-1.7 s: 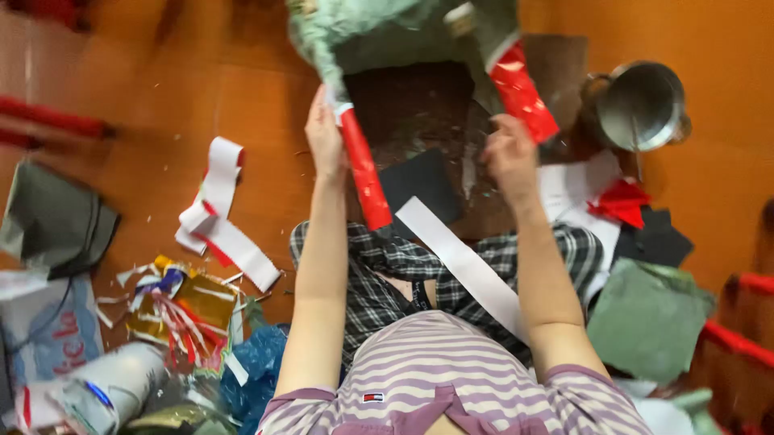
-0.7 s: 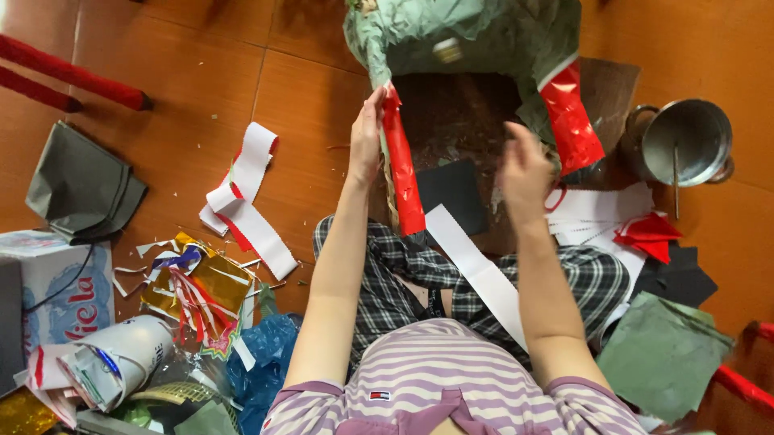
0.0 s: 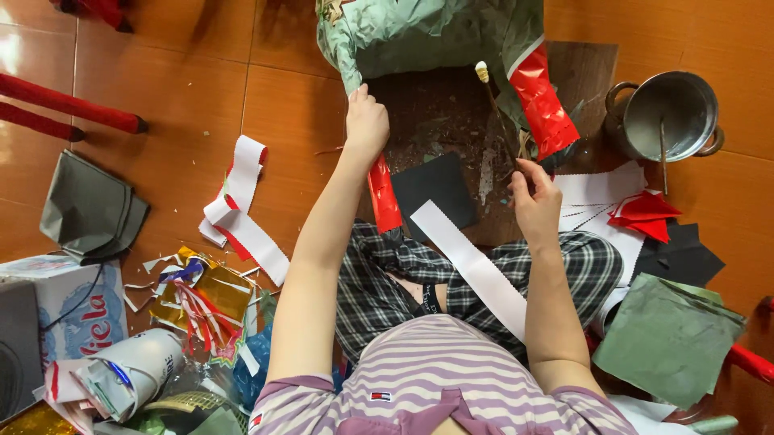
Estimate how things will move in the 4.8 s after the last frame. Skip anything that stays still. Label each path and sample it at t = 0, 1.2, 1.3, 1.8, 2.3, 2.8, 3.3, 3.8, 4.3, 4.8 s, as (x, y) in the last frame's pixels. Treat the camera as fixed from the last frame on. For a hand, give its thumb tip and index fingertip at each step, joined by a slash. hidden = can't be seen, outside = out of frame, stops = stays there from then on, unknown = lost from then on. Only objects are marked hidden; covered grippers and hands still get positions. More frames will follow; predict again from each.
green paper animal figure with red legs: (429, 36) (439, 78) stops
long glue brush with a white tip: (502, 121) (379, 169) (377, 168) (364, 171) (311, 186) (267, 210) (357, 220) (365, 182) (367, 189) (367, 193)
narrow white paper scrap: (248, 359) (248, 359) (248, 359) (248, 359) (248, 359) (248, 359) (248, 359) (248, 359) (267, 357) (284, 355)
left hand: (381, 112)/(375, 109) (409, 194)/(414, 191) (410, 196)/(416, 193) (414, 204)/(414, 198) (354, 200)/(353, 197) (325, 214)/(320, 217) (363, 230)/(366, 235) (397, 224)/(397, 216) (288, 323)/(293, 331) (285, 342)/(299, 350)
right hand: (518, 174)/(516, 162) (469, 205)/(431, 212) (450, 217)/(433, 214) (431, 220)/(428, 227) (437, 226)/(439, 221) (481, 221)/(469, 210) (421, 234)/(406, 228) (420, 231)/(411, 221) (414, 232)/(406, 224) (413, 232)/(404, 223)

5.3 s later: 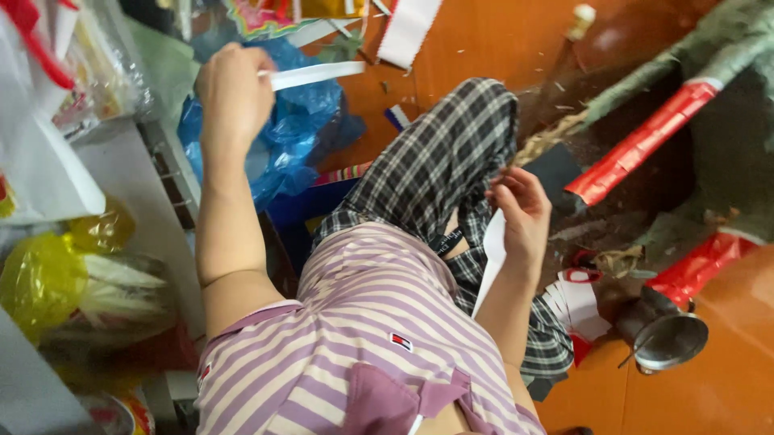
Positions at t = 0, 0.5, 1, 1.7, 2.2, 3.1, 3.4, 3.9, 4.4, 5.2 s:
long glue brush with a white tip: (544, 97) (544, 47) (572, 38) (585, 51) (546, 41) (576, 75) (587, 77) (571, 93) (594, 110) (550, 72)
narrow white paper scrap: (312, 75) (618, 155) (662, 173) (600, 219) (564, 198) (599, 213) (599, 212) (582, 203) (593, 209) (571, 186)
left hand: (260, 76)/(269, 73) (488, 150)/(496, 139) (499, 112)/(519, 132) (535, 159)/(534, 145) (538, 149)/(534, 134) (554, 158)/(552, 156) (561, 151)/(541, 179) (544, 174)/(562, 154) (545, 182)/(563, 164) (557, 119)/(554, 131)
right hand: (501, 189)/(507, 169) (493, 151)/(510, 143) (522, 160)/(533, 157) (555, 167)/(555, 148) (524, 163)/(549, 151) (541, 172)/(524, 188) (540, 166)/(516, 171) (545, 171)/(513, 177) (544, 174)/(522, 174) (521, 175)/(511, 162)

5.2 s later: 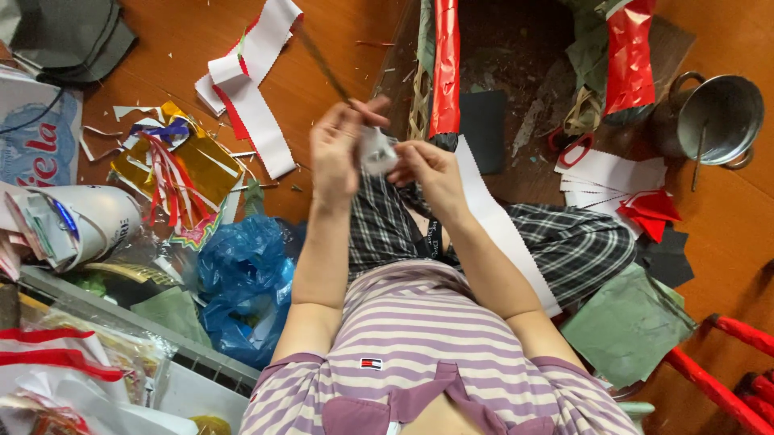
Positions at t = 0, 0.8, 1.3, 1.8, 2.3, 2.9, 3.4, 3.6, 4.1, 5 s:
long glue brush with a white tip: (333, 79) (338, 80) (337, 93) (332, 87) (347, 87) (329, 92) (361, 90) (370, 80) (366, 85) (373, 90)
narrow white paper scrap: (376, 151) (382, 185) (411, 187) (402, 164) (405, 151) (401, 176) (402, 172) (409, 185) (413, 209) (400, 201)
left hand: (355, 106)/(367, 112) (371, 122)/(382, 127) (378, 130)/(386, 136) (363, 123)/(374, 127) (390, 131)/(397, 130) (385, 127)/(384, 128) (405, 143)/(397, 143) (406, 146)/(398, 146) (412, 134)/(414, 133) (400, 138)/(403, 153)
right hand: (412, 145)/(398, 143) (397, 162)/(393, 151) (397, 189)/(395, 177) (428, 153)/(424, 149) (401, 151)/(404, 151) (415, 158)/(401, 134) (400, 163)/(395, 151) (393, 167)/(393, 153) (405, 146)/(401, 153) (395, 150)/(392, 152)

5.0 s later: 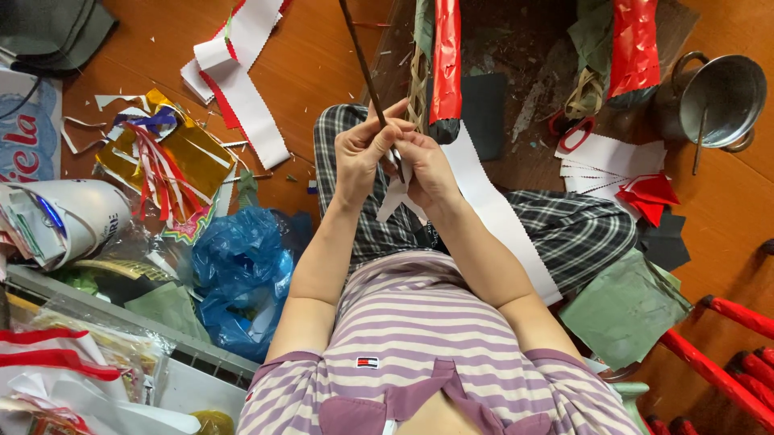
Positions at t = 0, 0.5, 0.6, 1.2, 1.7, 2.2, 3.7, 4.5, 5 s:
long glue brush with a white tip: (366, 75) (356, 73) (357, 70) (370, 63) (362, 67) (336, 68) (293, 55) (339, 56) (291, 32)
narrow white paper scrap: (397, 191) (398, 188) (399, 187) (391, 192) (402, 192) (401, 191) (384, 166) (387, 103) (349, 97)
left hand: (396, 126)/(399, 141) (380, 119)/(393, 136) (378, 116)/(395, 132) (387, 118)/(404, 131) (381, 111)/(396, 123) (380, 108)/(410, 123) (318, 73)/(303, 34) (388, 110)/(378, 75) (333, 64)/(354, 62)
right hand: (391, 138)/(387, 140) (400, 127)/(393, 133) (403, 125)/(393, 132) (396, 131)/(390, 123) (399, 133)/(389, 147) (393, 131)/(392, 141) (389, 143)/(387, 122) (442, 118)/(423, 70) (433, 154)/(408, 101)

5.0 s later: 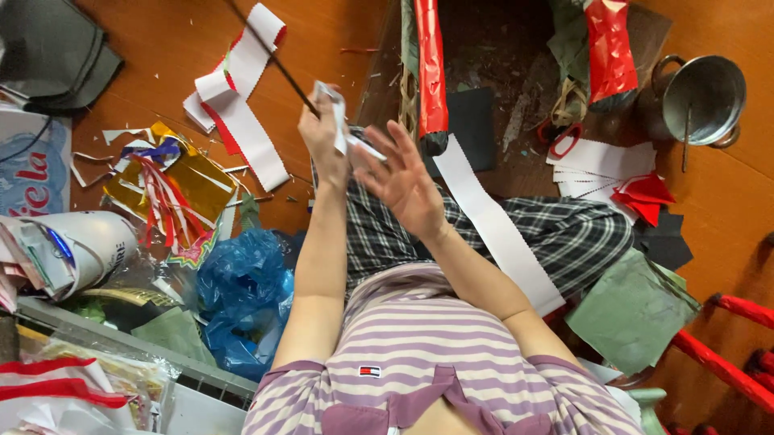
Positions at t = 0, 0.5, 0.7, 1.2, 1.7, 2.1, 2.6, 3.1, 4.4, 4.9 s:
long glue brush with a white tip: (281, 66) (335, 88) (342, 87) (320, 83) (346, 81) (352, 83) (323, 85) (336, 90) (364, 77) (563, 114)
narrow white paper scrap: (339, 121) hidden hidden hidden hidden (377, 156) (369, 139) (374, 145) hidden hidden
left hand: (322, 93)/(341, 89) (373, 126)/(389, 120) (369, 121)/(385, 122) (354, 118)/(371, 136) (365, 124)/(376, 133) (364, 122)/(377, 134) (360, 122)/(377, 126) (374, 139)/(387, 131) (372, 152)/(370, 129) (443, 167)/(438, 135)
right hand: (419, 169)/(393, 121) (380, 124)/(367, 103) (386, 115)/(375, 117) (361, 150)/(362, 108) (387, 164)/(373, 119) (393, 156)/(371, 115) (381, 160)/(370, 143) (374, 158)/(370, 119) (340, 248)/(340, 247) (577, 175)/(538, 191)

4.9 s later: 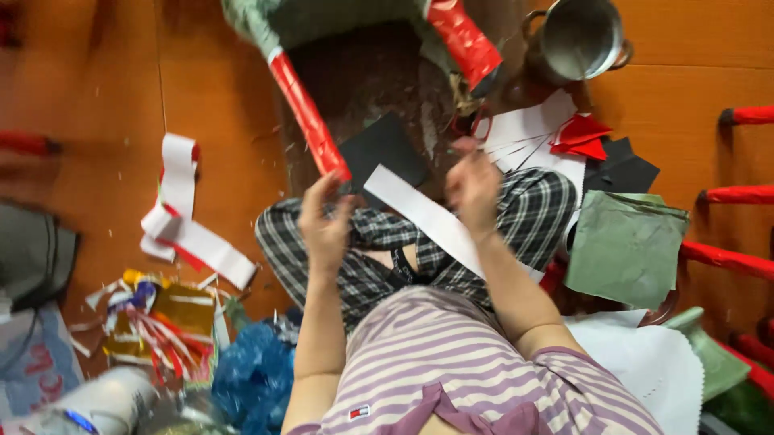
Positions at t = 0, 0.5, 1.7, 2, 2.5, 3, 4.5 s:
green paper animal figure with red legs: (339, 12) outside outside (86, 7) (174, 89) (173, 79) (149, 147)
long glue brush with a white tip: (435, 103) (569, 62) (559, 64) stops
black paper square: (385, 152) (385, 152) (385, 152) (385, 152) (385, 152) (385, 152) (412, 186)
left hand: (355, 196)/(335, 174) (333, 185)/(328, 167) (252, 171)/(277, 143) (223, 231)/(216, 178) (298, 152)/(276, 130) (315, 156)/(281, 136) (400, 197)/(404, 199)
right hand: (463, 146)/(443, 175) (583, 68)/(559, 69) (358, 104)/(316, 52) (351, 166)/(348, 138) (340, 203)/(349, 168) (398, 152)/(396, 152) (425, 179)/(429, 185)

